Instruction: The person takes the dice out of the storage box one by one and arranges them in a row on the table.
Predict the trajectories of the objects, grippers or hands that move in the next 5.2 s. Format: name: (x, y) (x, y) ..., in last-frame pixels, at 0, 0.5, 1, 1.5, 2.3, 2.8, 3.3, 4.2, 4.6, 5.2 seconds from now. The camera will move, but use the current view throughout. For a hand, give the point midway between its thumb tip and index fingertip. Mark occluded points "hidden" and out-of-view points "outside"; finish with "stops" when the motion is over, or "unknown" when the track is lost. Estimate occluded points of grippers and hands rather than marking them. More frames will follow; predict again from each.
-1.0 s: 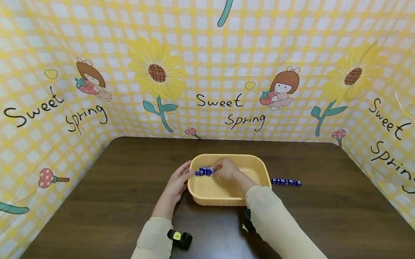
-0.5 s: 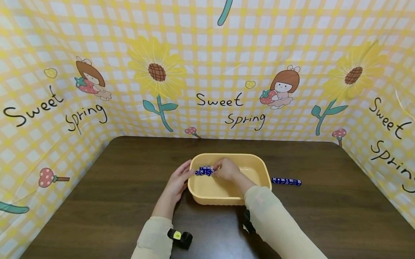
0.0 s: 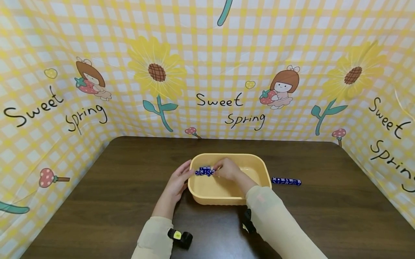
blue die with white pips: (213, 170) (214, 169) (216, 164) (224, 152) (248, 135) (268, 138) (285, 143) (306, 171) (306, 180) (305, 183)
right hand: (207, 171) (207, 169) (209, 164) (217, 153) (240, 136) (260, 138) (277, 143) (297, 170) (297, 179) (296, 183)

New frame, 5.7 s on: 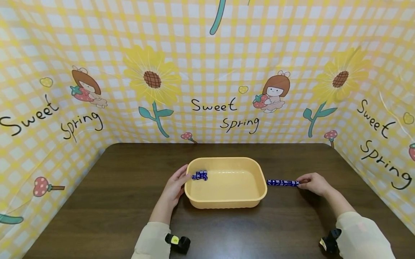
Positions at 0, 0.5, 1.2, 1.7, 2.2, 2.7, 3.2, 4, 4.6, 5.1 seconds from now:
right hand: (289, 184) (290, 183) (296, 165) (297, 151) (283, 139) (257, 137) (230, 143) (201, 167) (198, 176) (200, 179)

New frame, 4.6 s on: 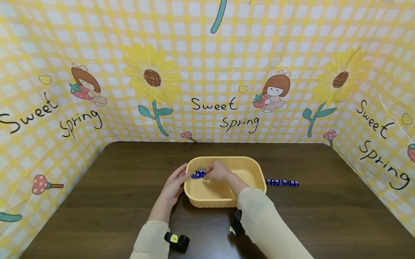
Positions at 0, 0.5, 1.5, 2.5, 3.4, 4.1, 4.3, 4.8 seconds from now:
blue die with white pips: (204, 176) (205, 176) (206, 173) (229, 147) (269, 141) (297, 161) (302, 170) (304, 179)
right hand: (197, 175) (199, 178) (200, 174) (222, 149) (260, 142) (290, 161) (294, 169) (295, 179)

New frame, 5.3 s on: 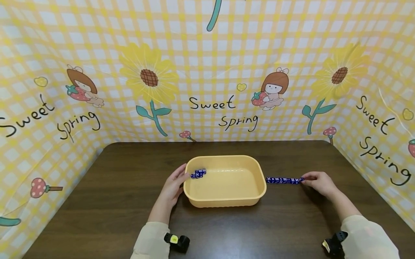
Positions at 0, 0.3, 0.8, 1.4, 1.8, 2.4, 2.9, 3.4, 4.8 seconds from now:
right hand: (293, 180) (293, 180) (292, 181) (292, 179) (300, 171) (299, 146) (280, 136) (249, 136) (196, 160)

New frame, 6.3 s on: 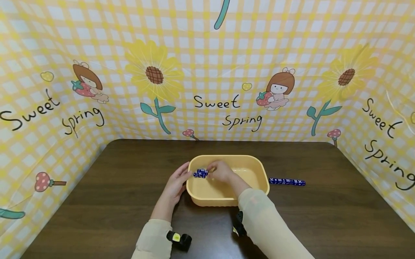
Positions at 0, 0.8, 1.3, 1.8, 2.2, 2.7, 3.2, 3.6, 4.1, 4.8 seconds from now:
blue die with white pips: (206, 171) (206, 172) (206, 172) (206, 167) (205, 158) (219, 142) (246, 134) (263, 136) (287, 145) (307, 166)
right hand: (201, 173) (200, 175) (200, 174) (200, 167) (198, 157) (212, 142) (238, 135) (255, 136) (280, 144) (299, 165)

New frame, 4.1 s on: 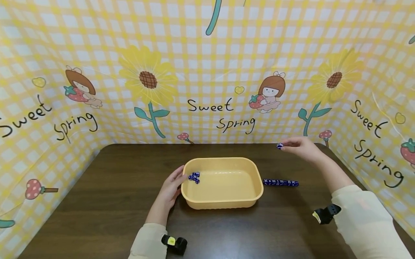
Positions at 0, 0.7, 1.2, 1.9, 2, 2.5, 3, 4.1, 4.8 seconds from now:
blue die with white pips: (279, 146) (300, 166) (304, 180) (302, 183) stops
right hand: (272, 146) (292, 165) (296, 179) (294, 184) (293, 184) (293, 183) (292, 182) (293, 140) (263, 130)

